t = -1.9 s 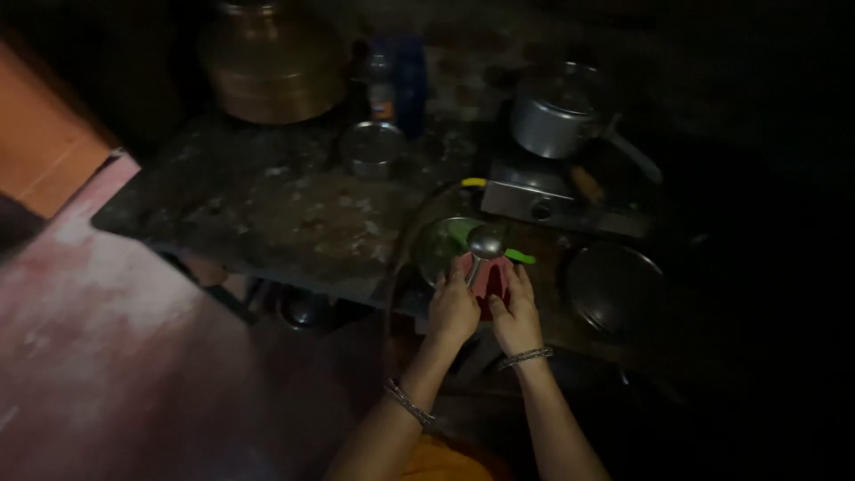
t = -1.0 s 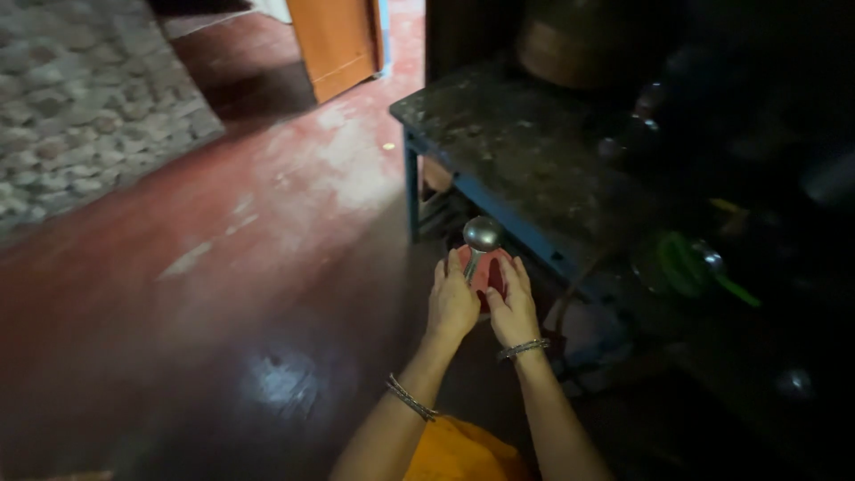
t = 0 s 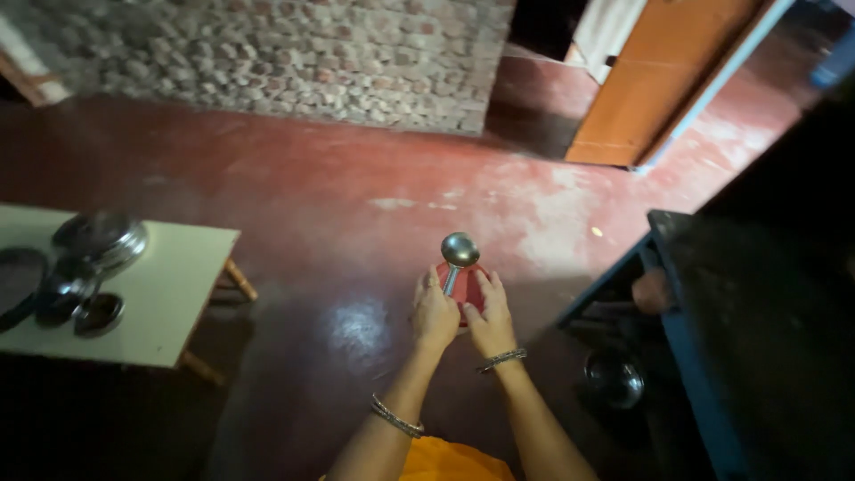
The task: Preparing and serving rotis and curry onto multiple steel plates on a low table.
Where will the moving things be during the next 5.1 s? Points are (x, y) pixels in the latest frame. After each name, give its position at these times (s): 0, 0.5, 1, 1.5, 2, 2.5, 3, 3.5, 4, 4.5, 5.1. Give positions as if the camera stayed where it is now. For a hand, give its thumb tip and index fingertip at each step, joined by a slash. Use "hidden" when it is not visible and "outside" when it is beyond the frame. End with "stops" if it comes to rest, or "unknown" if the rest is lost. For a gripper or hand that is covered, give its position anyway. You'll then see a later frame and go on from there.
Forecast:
red-lidded container: (461, 290) (371, 299) (265, 296) (184, 285) (169, 250) (165, 234) (165, 254) (173, 261) (186, 270) (178, 263) (133, 259)
steel ladle: (456, 265) (357, 278) (247, 277) (166, 267) (160, 236) (157, 224) (157, 245) (169, 253) (183, 261) (172, 253) (115, 240)
left hand: (444, 296)/(429, 264) (367, 304)/(343, 282) (282, 304)/(254, 286) (212, 299)/(177, 283) (197, 276)/(173, 264) (192, 265)/(166, 256) (196, 288)/(169, 275) (204, 296)/(178, 281) (211, 301)/(190, 286) (200, 288)/(182, 277) (195, 244)/(180, 230)
right hand: (469, 305)/(481, 270) (395, 309)/(397, 273) (308, 307)/(305, 271) (238, 299)/(234, 264) (225, 269)/(205, 233) (218, 256)/(202, 220) (218, 276)/(205, 242) (218, 284)/(213, 254) (224, 295)/(220, 265) (216, 291)/(217, 261) (219, 258)/(230, 236)

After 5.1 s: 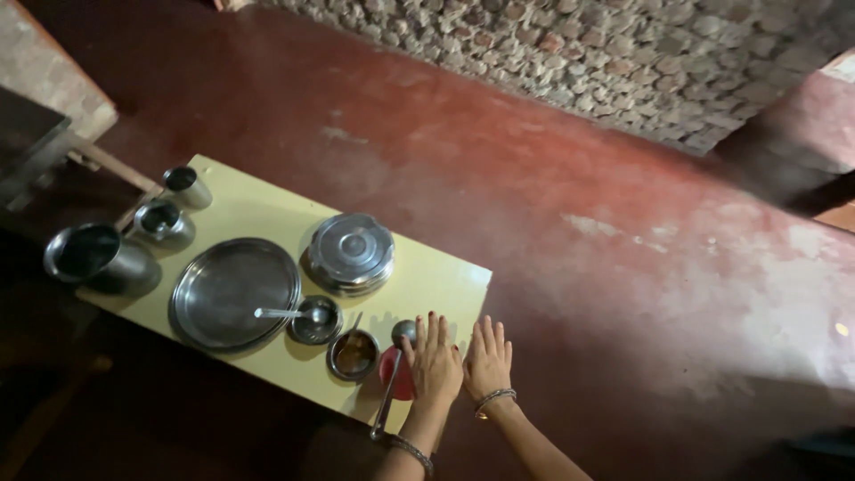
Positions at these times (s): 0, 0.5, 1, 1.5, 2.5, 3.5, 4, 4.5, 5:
left hand: (456, 346)/(440, 315) (527, 386)/(519, 345) (625, 442)/(632, 408) outside outside outside outside outside unknown
right hand: (462, 351)/(479, 323) (523, 380)/(549, 353) (632, 459)/(668, 429) outside outside outside outside outside unknown

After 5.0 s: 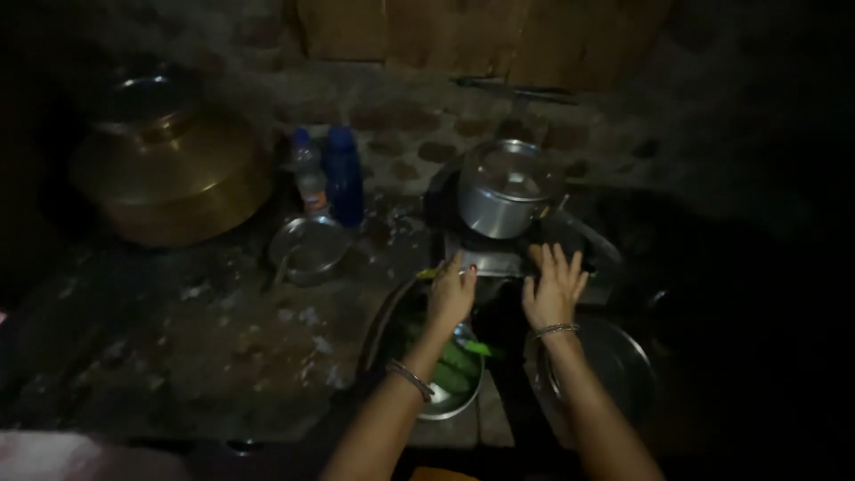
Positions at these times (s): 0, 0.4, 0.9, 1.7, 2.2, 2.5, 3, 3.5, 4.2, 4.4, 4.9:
steel saucepan covered with a compartment plate: (506, 190) (506, 190) (495, 203) (495, 207) (496, 187) (475, 208) (427, 269) (335, 366) outside outside outside
left hand: (473, 268)/(458, 249) (460, 193)/(453, 189) (456, 164)/(451, 166) (443, 152)/(455, 163) (431, 127)/(435, 141) (397, 162)/(405, 171) (326, 257)/(341, 257) (175, 433)/(214, 404) outside outside outside
right hand: (528, 279)/(548, 244) (553, 244)/(579, 211) (551, 228)/(564, 229) (543, 222)/(560, 232) (551, 201)/(570, 209) (541, 221)/(560, 224) (508, 283)/(526, 270) (423, 383)/(440, 355) outside outside outside

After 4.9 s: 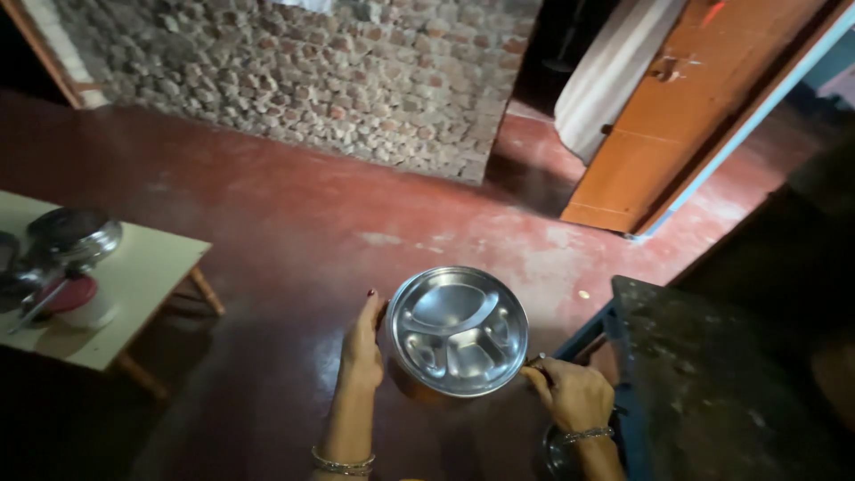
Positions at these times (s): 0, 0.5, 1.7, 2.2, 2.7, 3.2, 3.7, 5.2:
steel saucepan covered with a compartment plate: (458, 333) (405, 313) (281, 219) (172, 177) (133, 132) (82, 97) (53, 68) (77, 75)
left hand: (370, 296)/(391, 298) (322, 290)/(343, 298) (228, 263)/(252, 266) (171, 232)/(197, 236) (138, 204)/(161, 212) (107, 195)/(134, 216) (111, 191)/(130, 202) (130, 196)/(143, 212)
right hand: (521, 371)/(535, 367) (470, 349)/(484, 344) (372, 275)/(385, 272) (307, 247)/(320, 247) (274, 219)/(289, 220) (236, 210)/(251, 212) (212, 213)/(224, 212) (223, 231)/(232, 233)

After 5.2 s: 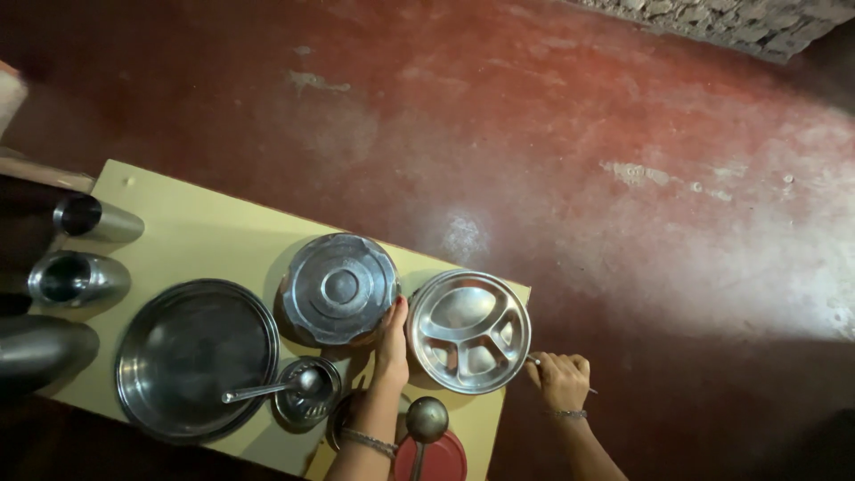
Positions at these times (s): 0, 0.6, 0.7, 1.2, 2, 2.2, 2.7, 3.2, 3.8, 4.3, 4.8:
steel saucepan covered with a compartment plate: (468, 331) (582, 303) stops
round steel plate: (196, 359) (196, 359) (196, 359) (196, 359) (196, 359) (196, 359) (196, 359) (196, 359) (196, 359) (379, 313) (382, 316)
left hand: (400, 300)/(402, 296) (404, 347)/(403, 339) (413, 356)/(411, 345) (417, 389)/(413, 369) (389, 416)/(373, 388) (394, 410)/(381, 375) (394, 404)/(384, 378) (383, 392)/(374, 368) (397, 357)/(381, 342) (374, 344)/(350, 330) (359, 337)/(348, 326)
right hand: (524, 357)/(534, 358) (544, 374)/(557, 354) (547, 378)/(555, 361) (459, 404)/(460, 384) (371, 442)/(372, 402) (380, 432)/(383, 391) (372, 431)/(378, 391) (367, 414)/(370, 377) (407, 357)/(422, 334) (445, 327)/(458, 309) (450, 323)/(460, 307)

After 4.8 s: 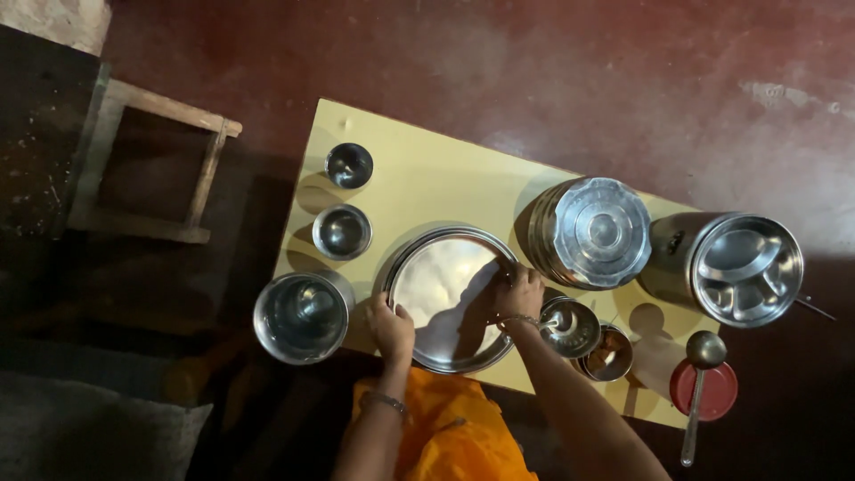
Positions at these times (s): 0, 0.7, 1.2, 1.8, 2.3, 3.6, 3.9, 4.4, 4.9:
round steel plate: (453, 299) (456, 305) (472, 183) (454, 156) (445, 149) (429, 191) stops
round steel plate: hidden (456, 305) (456, 305) (456, 305) (456, 305) (449, 302) (450, 303) (451, 308) (425, 311)
left hand: (397, 306)/(383, 293) (387, 300)/(378, 285) (394, 203)/(377, 175) (407, 174)/(374, 148) (406, 173)/(368, 152) (411, 322)/(382, 305) (409, 319)/(379, 306) (394, 319)/(379, 315) (343, 326)/(335, 314)
right hand: (505, 282)/(516, 262) (525, 254)/(542, 233) (529, 163)/(545, 135) (512, 167)/(527, 142) (514, 173)/(523, 145) (506, 276)/(503, 258) (500, 278)/(503, 259) (502, 272)/(504, 253) (489, 275)/(496, 249)

